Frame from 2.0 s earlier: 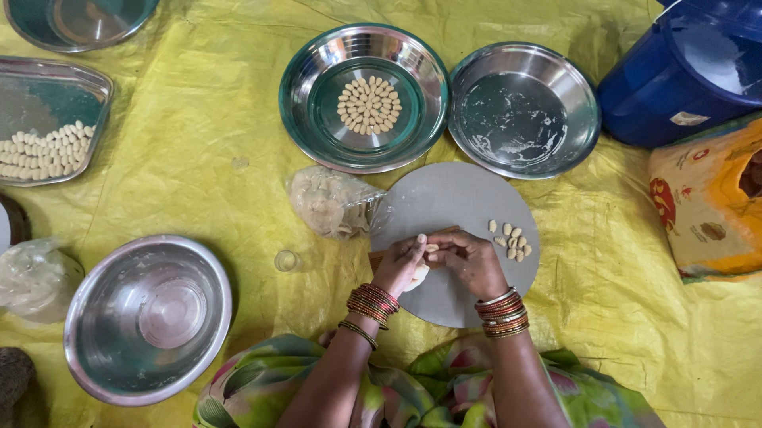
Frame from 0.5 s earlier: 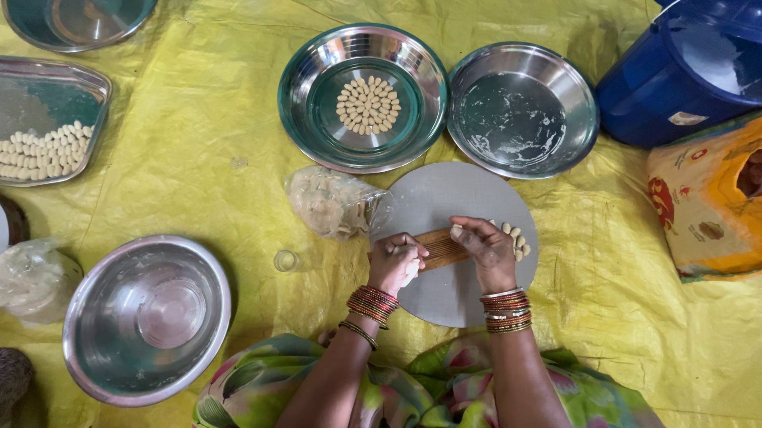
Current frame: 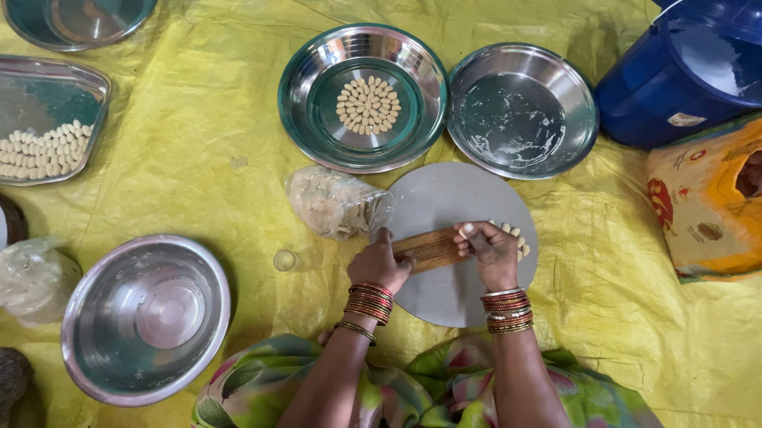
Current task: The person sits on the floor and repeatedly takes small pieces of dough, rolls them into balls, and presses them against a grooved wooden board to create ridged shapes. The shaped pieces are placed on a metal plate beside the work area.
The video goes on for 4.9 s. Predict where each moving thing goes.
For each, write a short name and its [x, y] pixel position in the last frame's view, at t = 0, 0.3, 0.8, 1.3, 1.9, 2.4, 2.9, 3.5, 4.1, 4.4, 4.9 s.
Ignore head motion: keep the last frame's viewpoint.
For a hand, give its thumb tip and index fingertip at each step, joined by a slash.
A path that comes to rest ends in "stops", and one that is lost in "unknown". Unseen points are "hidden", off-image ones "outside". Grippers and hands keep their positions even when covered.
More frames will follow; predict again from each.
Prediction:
small dough piece: [468, 228] [466, 232] [467, 233] [462, 240] [469, 235] [427, 250] [434, 247] [441, 245] [447, 243] stops
left hand: [410, 262]/[387, 244] [382, 263]/[380, 248] stops
right hand: [467, 225]/[459, 228] [457, 234]/[454, 228] [473, 222]/[457, 232] [459, 237]/[459, 218] [467, 234]/[466, 226] [427, 249]/[432, 242] [433, 248]/[442, 241] [441, 244]/[449, 238] [451, 245]/[461, 239] [455, 243]/[466, 237] [467, 239]/[469, 238]

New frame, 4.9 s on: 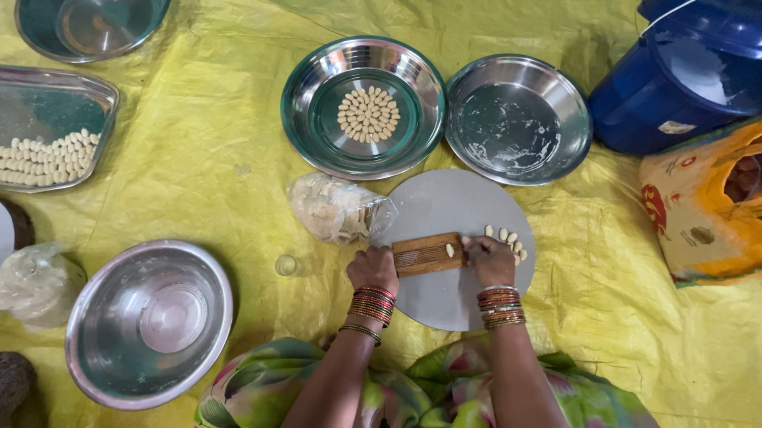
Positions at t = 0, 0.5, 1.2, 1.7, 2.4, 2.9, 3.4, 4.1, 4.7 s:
large lump of dough: hidden hidden [404, 264] [413, 275] [416, 274] [414, 277] hidden hidden hidden
small dough piece: [449, 250] [461, 243] [497, 217] stops
small dough piece: hidden hidden hidden hidden [429, 246] [479, 227] stops
left hand: [384, 264]/[383, 262] [384, 265]/[384, 260] [415, 237]/[412, 234] [418, 238]/[428, 233] [426, 250]/[430, 227] [422, 244]/[428, 237] [390, 271]/[388, 253] [384, 267]/[387, 255] [384, 267]/[387, 256]
right hand: [465, 243]/[467, 242] [462, 242]/[463, 240] [463, 242]/[465, 225] [425, 268]/[417, 250] [440, 245]/[433, 238] [488, 231]/[483, 221] stops

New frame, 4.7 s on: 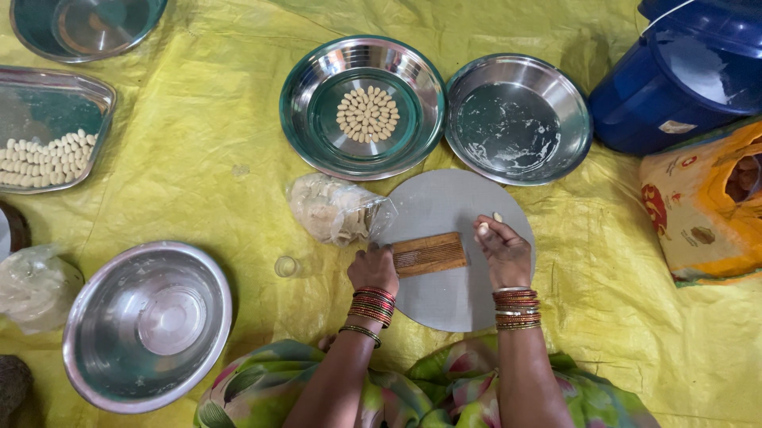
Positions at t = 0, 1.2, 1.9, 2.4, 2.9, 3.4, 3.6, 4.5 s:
small dough piece: [483, 228] [482, 237] [462, 241] [428, 252] [434, 249] [440, 246] [441, 246] [450, 243]
right hand: [485, 229]/[484, 221] [492, 225]/[483, 231] [463, 241]/[464, 233] [430, 250]/[433, 243] [434, 250]/[449, 235] [441, 247]/[457, 236] [442, 247]/[459, 235] [453, 244]/[463, 241]

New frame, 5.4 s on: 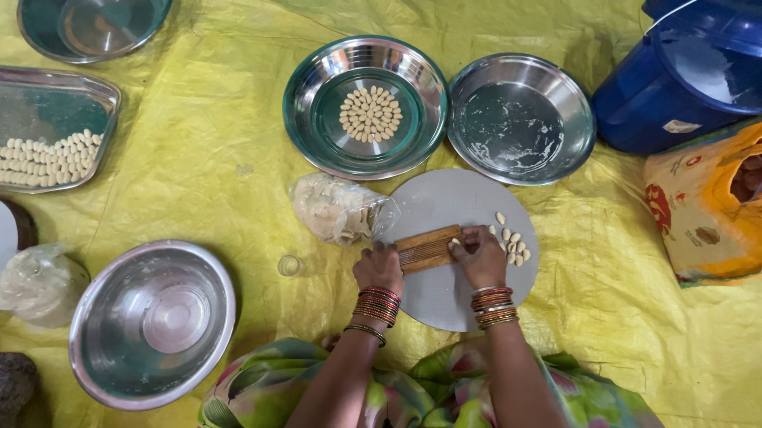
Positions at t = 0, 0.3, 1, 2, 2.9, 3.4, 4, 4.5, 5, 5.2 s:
large lump of dough: hidden hidden hidden [414, 282] [420, 275] [403, 270] hidden hidden hidden hidden
small dough piece: [455, 241] [451, 239] [467, 238] [483, 211] stops
small dough piece: hidden hidden hidden hidden [461, 232] [484, 226] [490, 228] [486, 229] stops
left hand: [391, 272]/[390, 259] [390, 269]/[390, 257] [390, 269]/[388, 258] [415, 237]/[414, 231] [427, 253]/[426, 227] [410, 230]/[409, 253] [384, 267]/[389, 252] stops
right hand: [450, 245]/[465, 234] [451, 242]/[464, 236] [464, 244]/[469, 235] [424, 268]/[416, 259] [465, 233]/[462, 225] [481, 229]/[484, 220] [500, 216]/[489, 226] [493, 222]/[485, 224] stops

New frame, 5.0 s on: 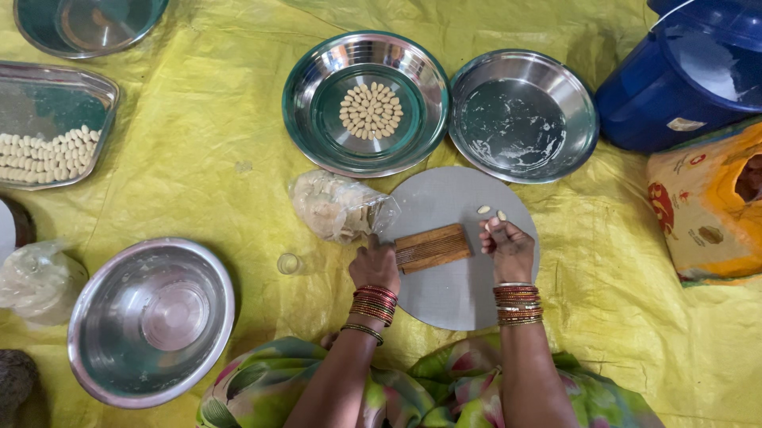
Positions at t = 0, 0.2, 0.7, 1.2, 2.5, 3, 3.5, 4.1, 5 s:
small dough piece: [488, 226] [485, 227] [437, 247] [433, 250] [473, 235] [475, 233] [440, 244] [438, 244] [450, 241]
left hand: [385, 266]/[389, 252] [387, 266]/[391, 249] [425, 242]/[429, 258] [428, 251]/[430, 256] [403, 235]/[403, 237] [393, 269]/[394, 245] [386, 261]/[391, 249] [386, 257]/[388, 251] [388, 264]/[390, 247]
right hand: [491, 219]/[485, 226] [496, 218]/[482, 225] [442, 249]/[438, 237] [444, 259]/[436, 244] [471, 231]/[473, 226] [476, 231]/[473, 226] [441, 245]/[444, 237] [438, 246]/[446, 240] [452, 241]/[459, 237]

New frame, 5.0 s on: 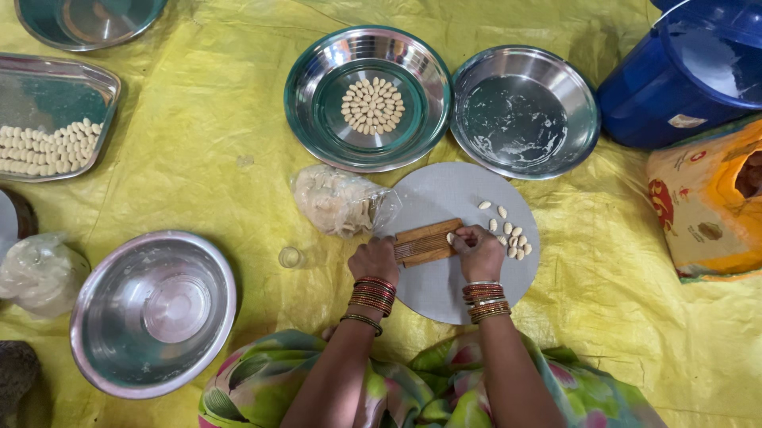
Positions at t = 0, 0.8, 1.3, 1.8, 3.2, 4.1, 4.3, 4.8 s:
small dough piece: [450, 238] [457, 237] [460, 235] [463, 236] [489, 216] stops
left hand: [388, 260]/[390, 243] [387, 261]/[391, 245] [389, 261]/[391, 245] [386, 257]/[389, 246] [432, 233]/[440, 228] [414, 248]/[416, 208] [409, 234]/[408, 222] [383, 256]/[385, 245]
right hand: [453, 238]/[459, 233] [462, 238]/[466, 235] [448, 240]/[465, 229] [459, 244]/[466, 231] [434, 253]/[424, 238] [460, 226]/[459, 219] [469, 223]/[465, 221] [467, 225]/[463, 222]

